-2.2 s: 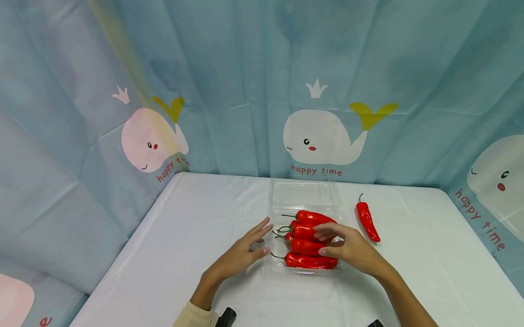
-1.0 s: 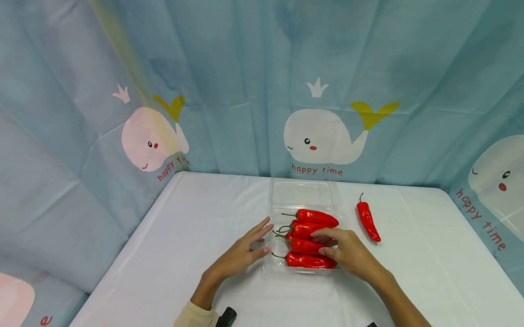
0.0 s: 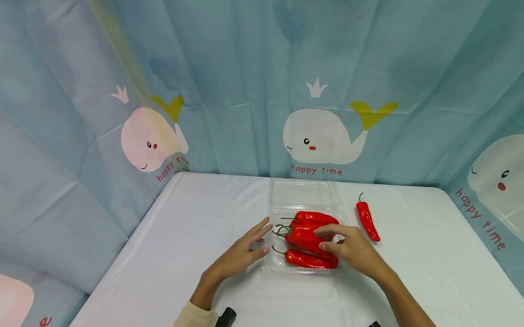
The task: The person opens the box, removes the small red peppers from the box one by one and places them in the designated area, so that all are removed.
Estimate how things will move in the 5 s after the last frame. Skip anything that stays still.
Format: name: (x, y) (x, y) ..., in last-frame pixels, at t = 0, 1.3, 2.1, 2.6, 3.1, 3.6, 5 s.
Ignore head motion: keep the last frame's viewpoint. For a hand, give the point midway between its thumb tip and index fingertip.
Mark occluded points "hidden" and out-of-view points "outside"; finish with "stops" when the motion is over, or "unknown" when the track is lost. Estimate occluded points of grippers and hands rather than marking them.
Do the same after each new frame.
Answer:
red pepper: (311, 242) (341, 221) (367, 212) (379, 211) (385, 215) (387, 218) (386, 222)
right hand: (313, 242) (346, 216) (373, 208) (385, 207) (390, 210) (394, 217) (394, 220)

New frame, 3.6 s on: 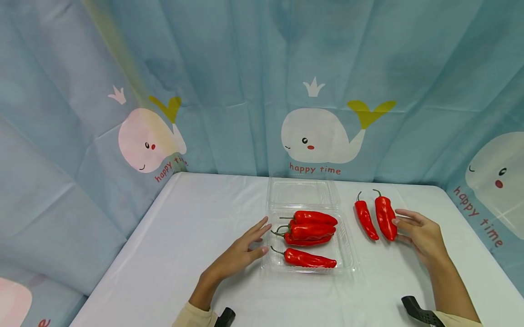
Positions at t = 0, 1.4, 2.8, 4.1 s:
right hand: (392, 216) (392, 218) (374, 204) (334, 221)

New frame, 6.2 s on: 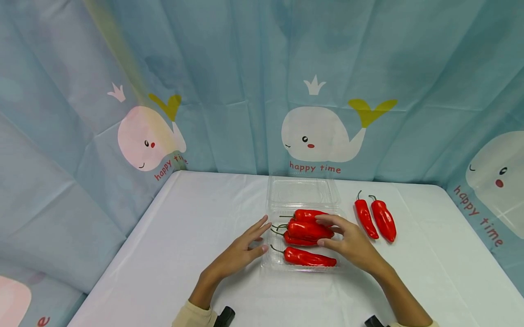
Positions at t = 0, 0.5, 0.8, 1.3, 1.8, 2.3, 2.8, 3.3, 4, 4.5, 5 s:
red pepper: (310, 230) (311, 230) (309, 230) (309, 231) (310, 231) (318, 221) (334, 215) (355, 209) (380, 203) (393, 204) (402, 208)
right hand: (313, 233) (312, 234) (312, 235) (312, 237) (312, 236) (320, 228) (335, 218) (355, 208) (383, 202) (396, 203) (407, 206)

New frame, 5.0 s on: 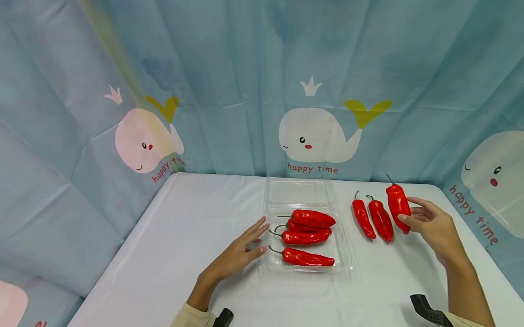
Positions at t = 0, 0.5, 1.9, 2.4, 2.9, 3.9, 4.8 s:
red pepper: (399, 207) (401, 213) (399, 221) stops
right hand: (403, 206) (406, 213) (403, 221) (408, 220) (411, 212) (361, 202) (326, 213)

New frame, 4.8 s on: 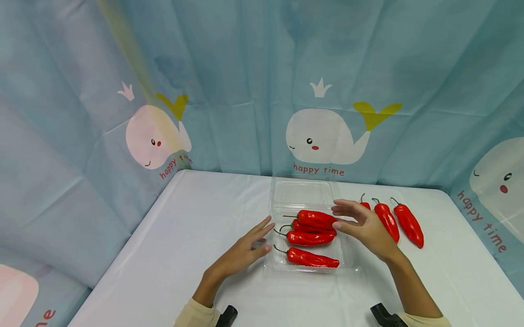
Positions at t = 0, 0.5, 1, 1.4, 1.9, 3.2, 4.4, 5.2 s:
red pepper: (318, 219) (318, 219) (318, 218) (317, 219) (316, 220) (316, 219) (353, 213) (393, 209)
right hand: (332, 214) (322, 219) (317, 219) (314, 220) (313, 222) (315, 220) (355, 209) (395, 211)

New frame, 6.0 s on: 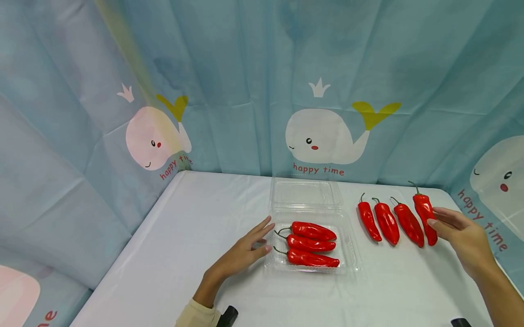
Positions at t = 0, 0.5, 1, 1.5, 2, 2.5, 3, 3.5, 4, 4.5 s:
right hand: (430, 214) (438, 215) (439, 219) (436, 219) (437, 219) (438, 218) (427, 211) (404, 209) (381, 211) (356, 217)

